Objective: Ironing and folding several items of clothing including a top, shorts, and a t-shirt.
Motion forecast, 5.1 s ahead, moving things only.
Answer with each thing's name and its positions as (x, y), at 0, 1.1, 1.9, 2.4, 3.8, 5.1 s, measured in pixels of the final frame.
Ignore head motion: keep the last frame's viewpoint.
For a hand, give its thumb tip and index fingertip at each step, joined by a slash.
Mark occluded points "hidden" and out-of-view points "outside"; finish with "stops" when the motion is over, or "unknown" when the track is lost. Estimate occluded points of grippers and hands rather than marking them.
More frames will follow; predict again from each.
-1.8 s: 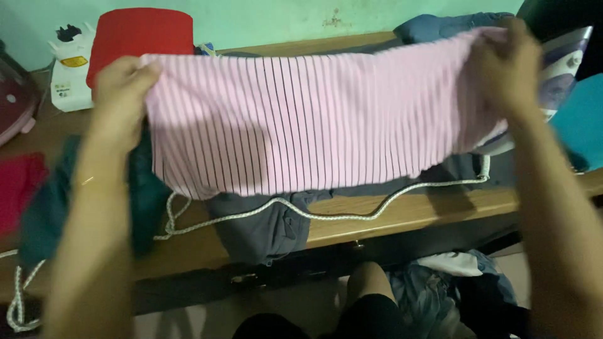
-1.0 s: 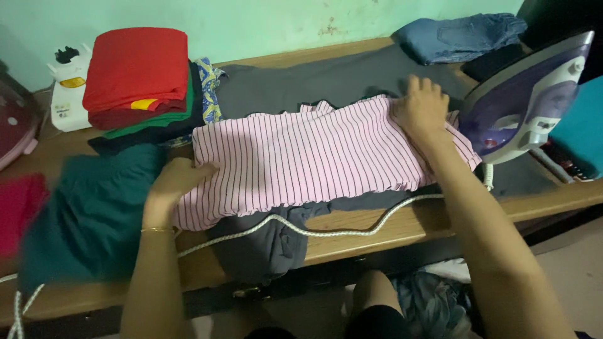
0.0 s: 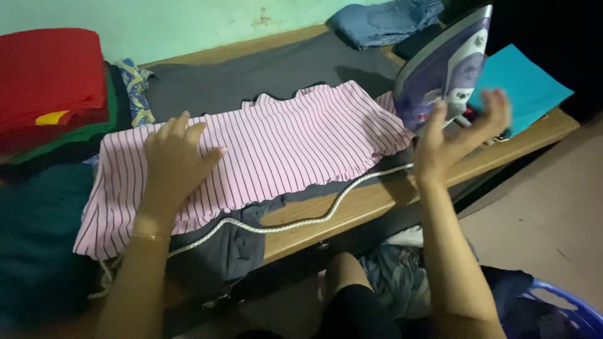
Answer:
purple and white iron: (445, 75) (287, 125) (278, 147) (309, 148) (370, 133) (378, 119)
left hand: (224, 151)/(197, 128) (186, 148)/(182, 141) (206, 154)/(198, 140) (210, 155)/(199, 139) (257, 168)/(238, 143) (143, 142)/(118, 136)
right hand: (437, 102)/(476, 95) (275, 111)/(280, 68) (250, 117)/(264, 106) (284, 119)/(297, 102) (342, 98)/(343, 79) (365, 94)/(378, 75)

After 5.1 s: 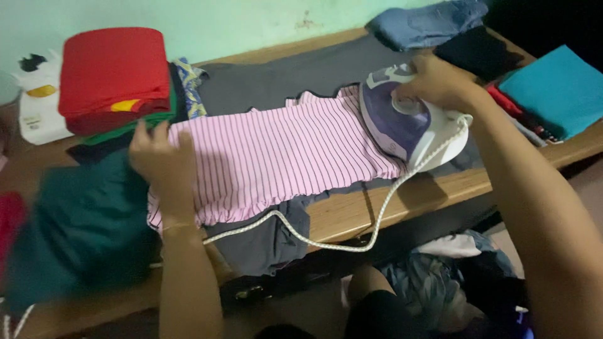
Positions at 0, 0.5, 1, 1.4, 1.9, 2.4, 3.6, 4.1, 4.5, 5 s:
pink striped top: (287, 155) (278, 154) (314, 126) (312, 122) (319, 119) (263, 161) (292, 147) (296, 143) (314, 143) (327, 139)
purple and white iron: (410, 121) (366, 110) (234, 161) (230, 157) (237, 160) (317, 122) (384, 127) (393, 129) stops
left hand: (185, 134)/(164, 128) (180, 163)/(167, 177) (160, 166)/(165, 177) (154, 165)/(161, 175) (157, 165)/(160, 171) (162, 165)/(164, 170) (246, 105)/(244, 106) (368, 141)/(357, 119) (285, 131)/(263, 134) (291, 103)/(274, 79)
right hand: (397, 94)/(412, 75) (345, 95)/(346, 64) (202, 148)/(213, 131) (194, 149)/(206, 123) (205, 154)/(212, 129) (312, 113)/(319, 80) (364, 104)/(373, 96) (364, 104)/(377, 99) (365, 103)/(378, 89) (363, 106)/(376, 93)

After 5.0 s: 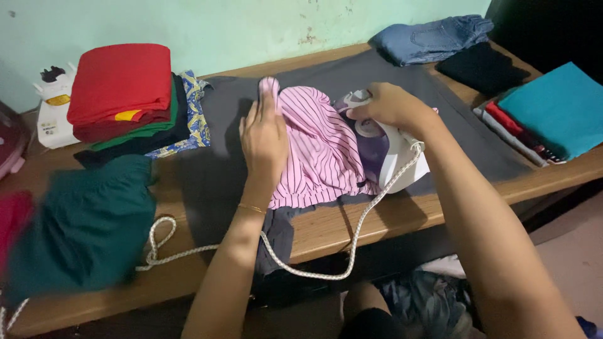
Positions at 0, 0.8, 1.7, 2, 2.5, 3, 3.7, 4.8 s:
pink striped top: (316, 149) (296, 148) (317, 167) (306, 161) (308, 168) (295, 196) (302, 192) (347, 153)
purple and white iron: (384, 141) (382, 137) (380, 143) (379, 141) (378, 113) (318, 151) (337, 146) (478, 114)
left hand: (282, 113)/(265, 91) (382, 175)/(349, 137) (312, 154)/(310, 149) (293, 174)/(291, 171) (292, 175)/(293, 170) (243, 160)/(238, 170) (292, 184)/(275, 142) (407, 163)/(397, 134)
right hand: (352, 116)/(367, 104) (354, 113)/(365, 104) (352, 119)/(363, 109) (356, 118)/(366, 105) (349, 86)/(358, 60) (292, 132)/(297, 114) (324, 118)/(340, 102) (511, 89)/(527, 75)

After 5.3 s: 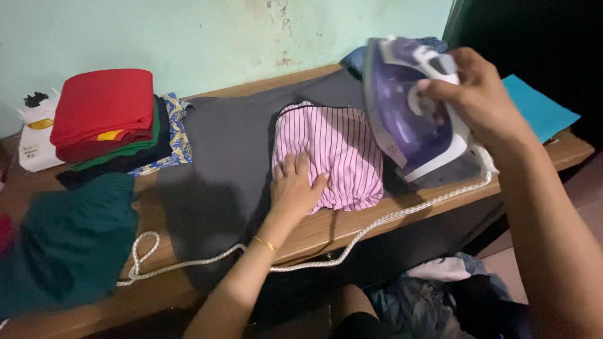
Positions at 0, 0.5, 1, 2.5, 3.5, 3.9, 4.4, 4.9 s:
pink striped top: (330, 155) (330, 155) (330, 155) (301, 157) outside outside outside outside
purple and white iron: (416, 108) (361, 139) (406, 94) (403, 112) stops
left hand: (325, 175)/(302, 150) (326, 183)/(287, 156) (305, 151)/(271, 151) (274, 141)/(283, 135) outside outside outside (220, 168)/(195, 140)
right hand: (426, 84)/(440, 63) (346, 117)/(354, 100) (411, 91)/(428, 84) (358, 141)/(342, 145) (94, 150)/(99, 165) (151, 159)/(145, 169) (152, 153)/(147, 161) (244, 126)/(236, 127)

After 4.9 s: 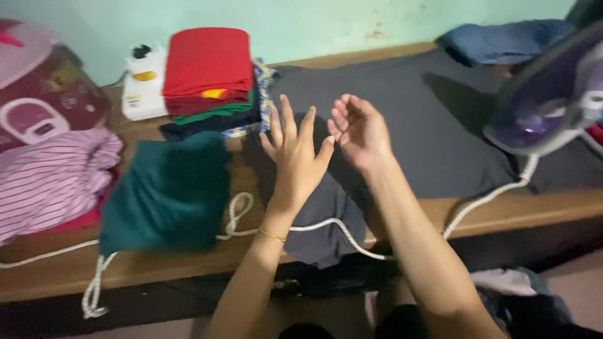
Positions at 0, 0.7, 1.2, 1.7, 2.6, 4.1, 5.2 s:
royal blue clothing: hidden outside outside outside outside (402, 86) (347, 89)
left hand: (330, 141)/(310, 110) outside/(595, 230) outside outside outside (339, 46)/(348, 37) (338, 87)/(325, 100)
right hand: (356, 100)/(347, 100) outside outside outside outside (423, 20)/(417, 25) (363, 62)/(360, 82)

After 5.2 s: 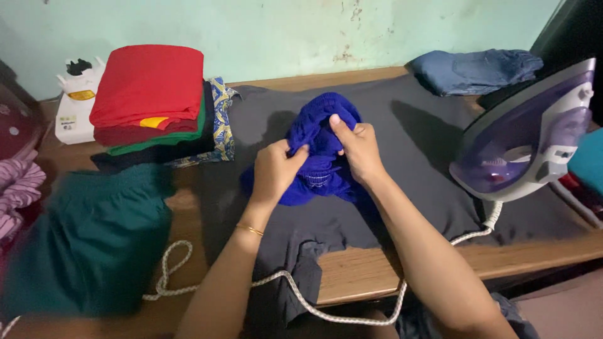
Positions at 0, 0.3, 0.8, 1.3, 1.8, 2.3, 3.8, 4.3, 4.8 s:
royal blue clothing: (318, 151) (310, 136) (296, 144) (288, 151) (299, 145) (331, 155) (283, 163) (302, 156) (312, 179)
left hand: (308, 145)/(293, 158) (247, 128)/(247, 134) (233, 125)/(255, 116) (240, 125)/(263, 117) (228, 121)/(249, 113) (309, 143)/(281, 122) (246, 129)/(254, 122) (236, 124)/(240, 136) (309, 157)/(309, 133)
right hand: (334, 117)/(333, 138) (360, 95)/(352, 114) (352, 101)/(339, 108) (304, 158)/(311, 142) (339, 126)/(339, 120) (386, 101)/(383, 99) (297, 165)/(307, 140) (380, 92)/(378, 91) (358, 110)/(346, 118)

